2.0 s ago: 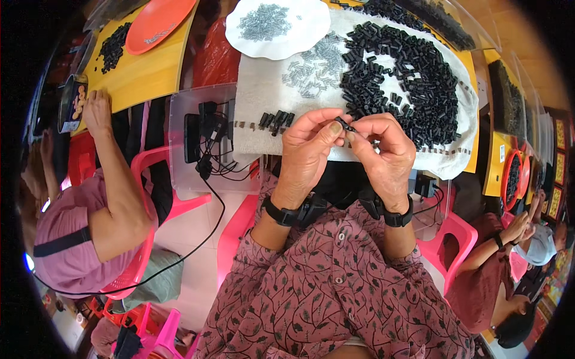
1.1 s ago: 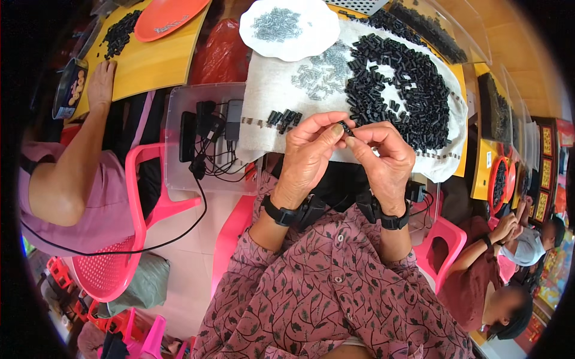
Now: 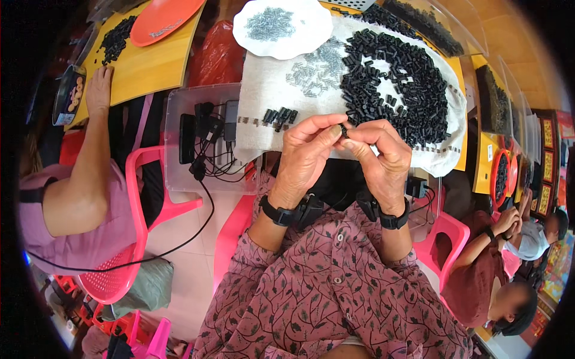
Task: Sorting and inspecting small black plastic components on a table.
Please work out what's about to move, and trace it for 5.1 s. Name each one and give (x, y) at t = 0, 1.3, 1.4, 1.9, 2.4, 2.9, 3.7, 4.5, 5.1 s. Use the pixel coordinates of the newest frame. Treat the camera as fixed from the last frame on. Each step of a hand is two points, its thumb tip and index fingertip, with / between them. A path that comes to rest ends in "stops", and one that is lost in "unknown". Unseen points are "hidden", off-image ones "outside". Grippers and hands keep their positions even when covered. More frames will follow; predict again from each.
small black plastic barrel: (343, 130) (344, 134) (343, 134) (350, 134) (349, 137) (350, 133) (280, 110) hidden hidden
left hand: (332, 129)/(342, 117) (336, 132)/(343, 110) (336, 132)/(343, 110) (345, 148)/(349, 113) (347, 153)/(347, 120) (346, 145)/(348, 120) (275, 114)/(275, 105) (274, 110)/(271, 100) (279, 109)/(277, 99)
right hand: (347, 141)/(351, 135) (343, 150)/(349, 122) (343, 150)/(349, 121) (347, 149)/(356, 122) (344, 148)/(356, 127) (345, 143)/(356, 125) (347, 137)/(348, 126) (406, 124)/(397, 112) (429, 124)/(424, 110)

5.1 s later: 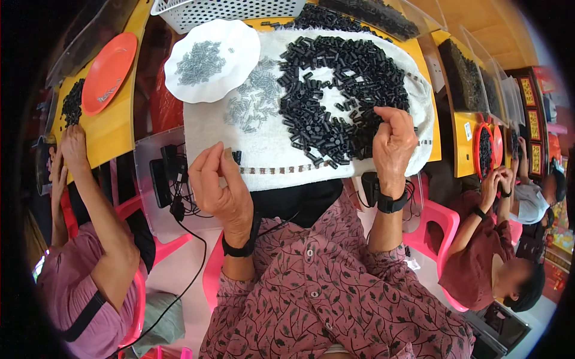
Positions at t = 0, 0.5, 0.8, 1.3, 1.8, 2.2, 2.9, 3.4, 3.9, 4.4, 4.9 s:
small black plastic barrel: hidden hidden hidden hidden hidden hidden hidden (305, 150) (266, 143) (256, 146) (262, 148)
left hand: (222, 153)/(218, 144) (256, 155)/(253, 143) (264, 154)/(262, 144) (271, 154)/(270, 145) (274, 156)/(275, 146) (301, 162)/(302, 153) (311, 164)/(316, 150) (310, 160)/(311, 151) (263, 150)/(266, 139) (248, 150)/(256, 132) (252, 152)/(261, 131)
right hand: (388, 124)/(379, 110) (369, 129)/(358, 119) (392, 125)/(383, 106) (374, 126)/(371, 117) (362, 120)/(362, 116) (359, 118)/(361, 114) (338, 127)/(335, 117) (327, 133)/(320, 121) (287, 135)/(285, 130) (275, 138)/(266, 125) (283, 132)/(280, 125)

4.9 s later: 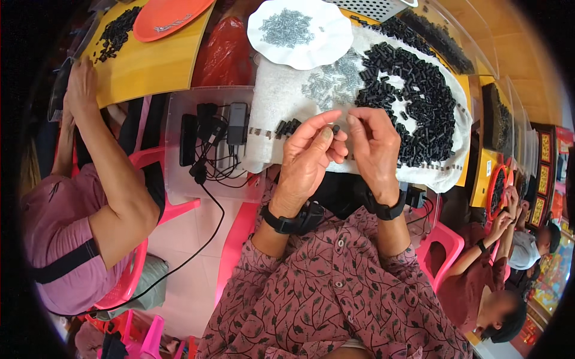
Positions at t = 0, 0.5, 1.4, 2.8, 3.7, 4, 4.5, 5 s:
left hand: (326, 130)/(337, 113) (337, 135)/(345, 121) (334, 131)/(342, 120) stops
right hand: (354, 121)/(353, 114) (352, 132)/(350, 128) (358, 137)/(355, 129) (358, 138)/(360, 125) (357, 143)/(362, 135) (354, 143)/(355, 132) stops

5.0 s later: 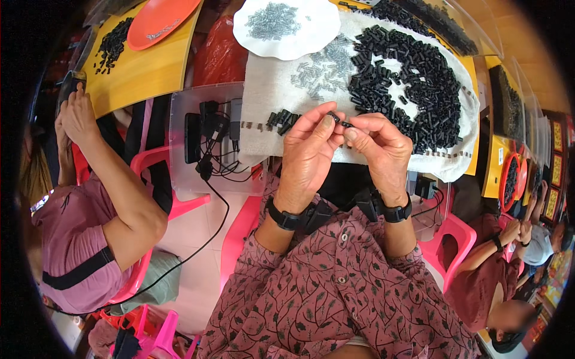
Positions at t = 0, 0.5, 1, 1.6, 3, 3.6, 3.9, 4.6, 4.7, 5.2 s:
small black plastic barrel: (333, 117) (334, 118) (335, 119) (334, 119) (339, 128) (341, 132) (344, 131) (345, 131) (341, 131) (314, 121)
left hand: (325, 120)/(331, 103) (325, 121)/(331, 103) (327, 122)/(331, 104) (324, 120)/(331, 104) (331, 127)/(332, 103) (336, 141)/(339, 115) (339, 140)/(340, 114) (344, 147)/(343, 119) (340, 142)/(339, 116) (316, 131)/(313, 114)
right hand: (350, 133)/(350, 121) (346, 133)/(347, 124) (345, 131)/(347, 124) (343, 131)/(345, 125) (336, 142)/(343, 114) (336, 143)/(348, 133) (339, 142)/(355, 134) (340, 140)/(355, 135) (338, 140)/(351, 133) (333, 139)/(340, 121)

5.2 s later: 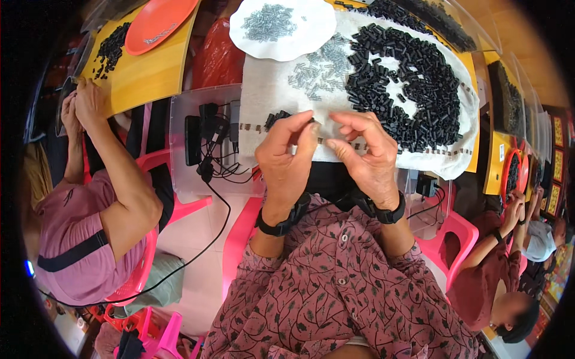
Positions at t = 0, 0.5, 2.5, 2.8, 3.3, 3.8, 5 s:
small black plastic barrel: (312, 120) (297, 117) hidden hidden hidden hidden hidden
left hand: (315, 130)/(311, 114) (295, 122)/(292, 111) (348, 130)/(353, 125) (354, 131)/(356, 124) (353, 132)/(356, 124) (348, 122)/(348, 118) (359, 131)/(360, 126)
right hand: (331, 138)/(337, 120) (391, 113)/(396, 108) (365, 134)/(365, 123) (368, 136)/(369, 130) (371, 137)/(373, 132) (379, 132)/(382, 130) (378, 129)/(381, 127)

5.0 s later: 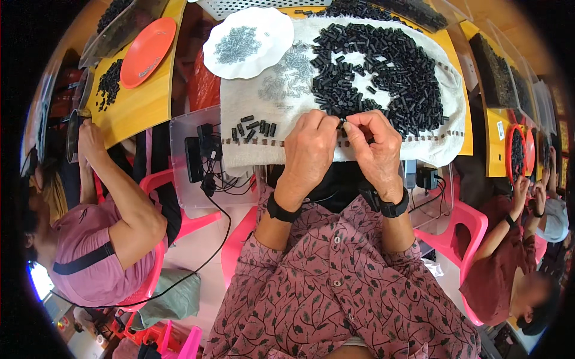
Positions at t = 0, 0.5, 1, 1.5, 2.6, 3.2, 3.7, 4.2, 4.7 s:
small black plastic plunger: (343, 120) (346, 120) (345, 120) (334, 126) (327, 132) hidden hidden hidden hidden
left hand: (334, 130)/(334, 125) (334, 134)/(337, 130) (325, 132)/(330, 120) (314, 130)/(318, 116) (315, 132)/(320, 119) (313, 129)/(319, 118) stops
right hand: (350, 125)/(353, 123) (352, 123)/(354, 121) (350, 126)/(352, 121) (338, 132)/(341, 127) (333, 136)/(336, 133) (330, 136)/(331, 130) (364, 99)/(357, 89) (379, 96)/(372, 85) (371, 94)/(368, 78)

